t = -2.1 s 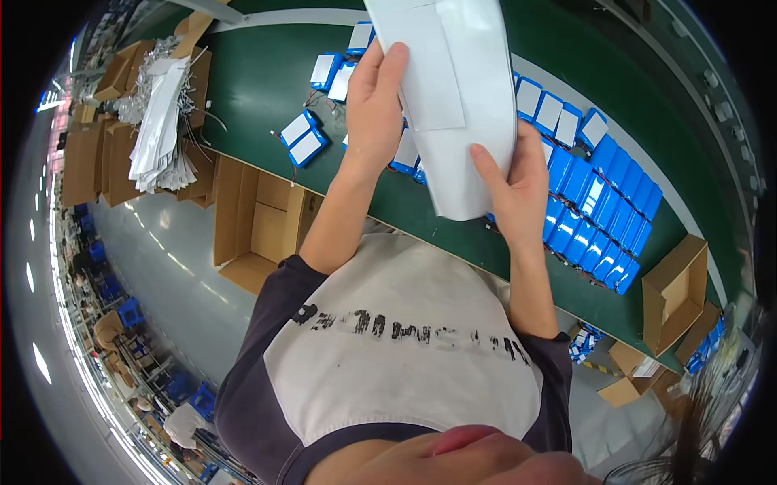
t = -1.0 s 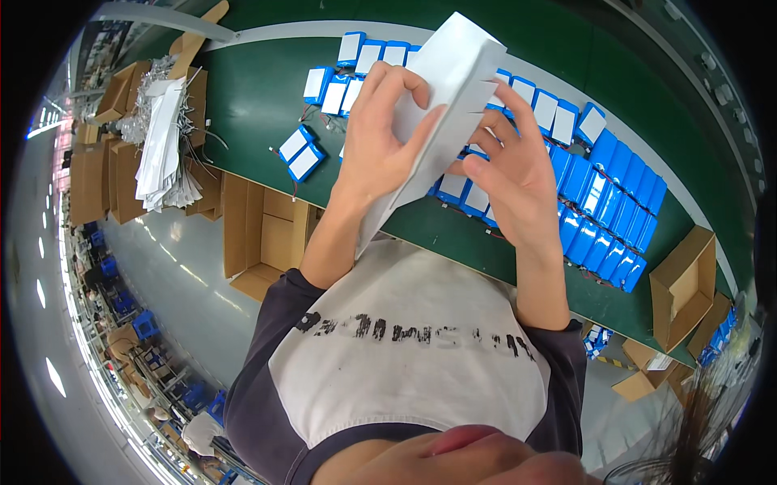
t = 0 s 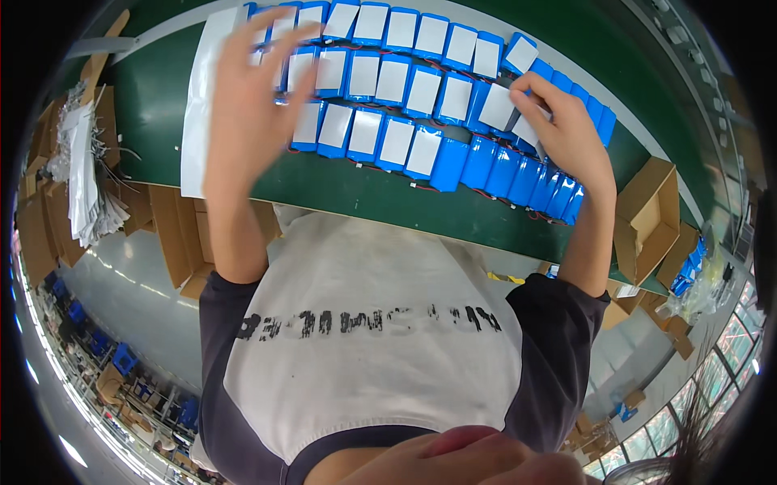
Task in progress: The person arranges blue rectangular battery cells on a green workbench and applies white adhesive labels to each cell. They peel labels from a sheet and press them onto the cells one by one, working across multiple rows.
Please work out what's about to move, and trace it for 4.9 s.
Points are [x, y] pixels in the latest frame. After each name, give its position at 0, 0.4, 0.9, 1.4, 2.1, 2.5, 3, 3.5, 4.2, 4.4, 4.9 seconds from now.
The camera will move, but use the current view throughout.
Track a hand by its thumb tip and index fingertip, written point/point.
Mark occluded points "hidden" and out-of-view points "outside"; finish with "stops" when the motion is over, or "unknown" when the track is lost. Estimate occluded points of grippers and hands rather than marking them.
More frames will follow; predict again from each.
white adhesive label: [527, 129] [513, 117] [553, 127] [515, 122] stops
white adhesive label: hidden hidden hidden hidden [556, 88] [542, 81] stops
white adhesive label: hidden hidden hidden hidden hidden hidden hidden [579, 99] [559, 95] stops
white adhesive label: hidden hidden hidden hidden hidden hidden hidden hidden hidden [616, 104] [583, 119]
white adhesive label: hidden hidden hidden hidden hidden hidden hidden hidden hidden [583, 84] [544, 81]
left hand: [309, 63]/[315, 29] [458, 131]/[483, 104] [463, 136]/[491, 113] [461, 136]/[500, 122] [471, 128]/[503, 116] [504, 107]/[542, 87] [513, 105]/[535, 84] [518, 100]/[538, 79] [528, 103]/[556, 94] [538, 101]/[565, 74] [531, 95]/[533, 81]
right hand: [515, 97]/[515, 95] [496, 92]/[499, 93] [539, 98]/[545, 98] [503, 97]/[507, 93] [564, 78]/[549, 44] [559, 74]/[541, 48] [579, 64]/[571, 40] [589, 86]/[580, 67] [616, 75]/[620, 59] [635, 105]/[647, 80] [594, 130]/[609, 113]

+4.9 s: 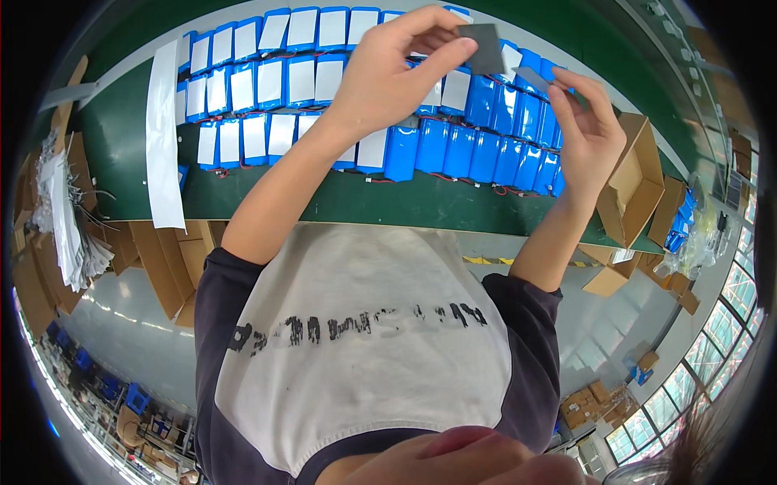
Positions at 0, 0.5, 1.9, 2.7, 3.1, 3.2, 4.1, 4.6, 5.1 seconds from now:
white label backing sheet: [163, 136] [163, 136] [163, 136] [163, 136] [163, 136] [163, 136] [163, 136] [128, 136] [56, 272]
white adhesive label: [533, 80] [493, 97] [479, 103] stops
white adhesive label: [482, 48] [467, 151] [495, 146] [430, 215] [414, 196] [427, 168] [406, 155] stops
left hand: [469, 65]/[472, 51] [446, 146]/[463, 103] [480, 146]/[481, 114] [407, 200]/[385, 187] [380, 176]/[375, 164] [365, 163]/[365, 154] [322, 167]/[327, 140] [132, 198]/[130, 183] [71, 292]/[60, 286]
right hand: [549, 91]/[561, 69] [520, 130]/[537, 142] [543, 177]/[554, 150] [434, 197]/[426, 171] [432, 181]/[439, 171] [441, 162]/[448, 155] [428, 135]/[443, 116] [461, 111]/[459, 106] [457, 111]/[457, 107]

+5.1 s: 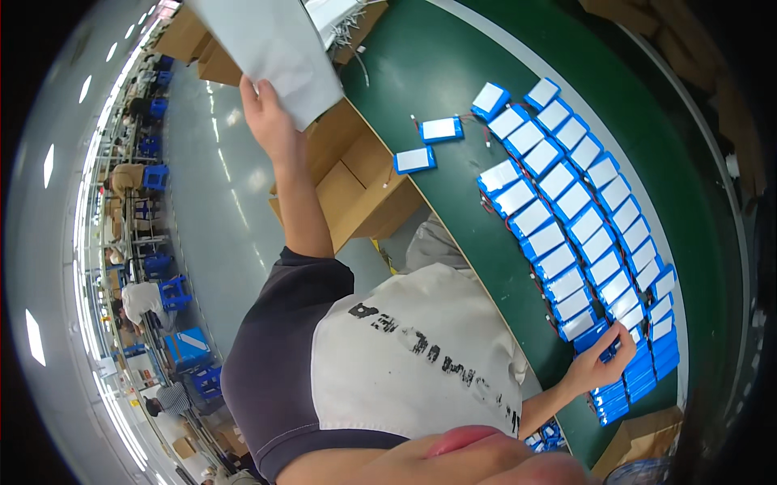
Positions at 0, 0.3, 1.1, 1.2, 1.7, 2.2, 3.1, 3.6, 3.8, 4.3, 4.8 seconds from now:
white label backing sheet: [273, 51] [214, 28] [302, 32] stops
full white label sheet: hidden hidden hidden hidden hidden hidden hidden hidden [562, 217] [602, 297] [578, 275]
blue battery cell with white label: [441, 129] [441, 129] [441, 129] [441, 129] [474, 127] [481, 133] [474, 134] stops
blue battery cell with white label: [414, 160] [414, 160] [414, 160] [414, 158] [484, 151] [496, 154] [490, 153] stops
left hand: [264, 80]/[258, 62] [227, 56]/[223, 30] [407, 147]/[423, 117] [414, 158]/[424, 123] [485, 151]/[493, 117] [491, 146]/[488, 113] [465, 129]/[460, 106] [467, 139]/[509, 122] [506, 171]/[552, 150] [531, 323]/[561, 303] [598, 223]/[596, 238]
right hand: [617, 327]/[618, 324] [615, 326]/[616, 323] [436, 473]/[438, 456] [460, 480]/[475, 462] outside/[646, 471] unknown

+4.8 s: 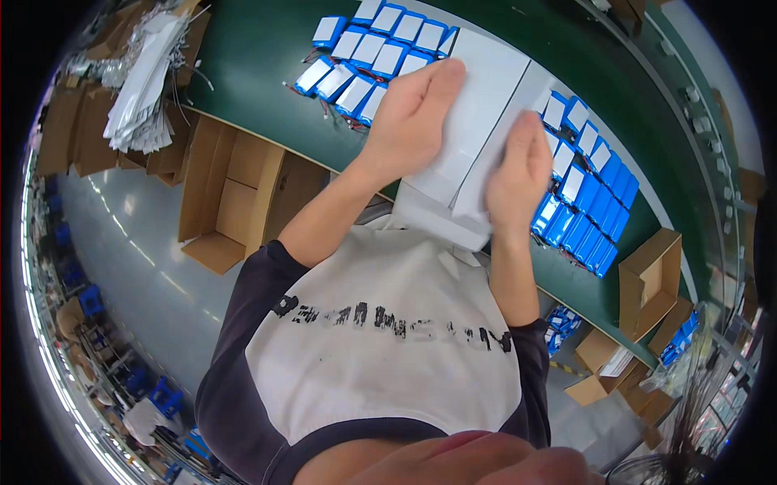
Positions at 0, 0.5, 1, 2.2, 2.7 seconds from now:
full white label sheet: [474, 133] [504, 119] [483, 133] [471, 87] [426, 74]
left hand: [459, 68]/[471, 91] [455, 91]/[450, 83] [459, 82]/[472, 100] [481, 40]/[467, 3] outside/[462, 6]
right hand: [527, 114]/[494, 120] [570, 102]/[549, 102] [521, 104]/[516, 107] [531, 97]/[513, 47] [502, 112]/[478, 44]

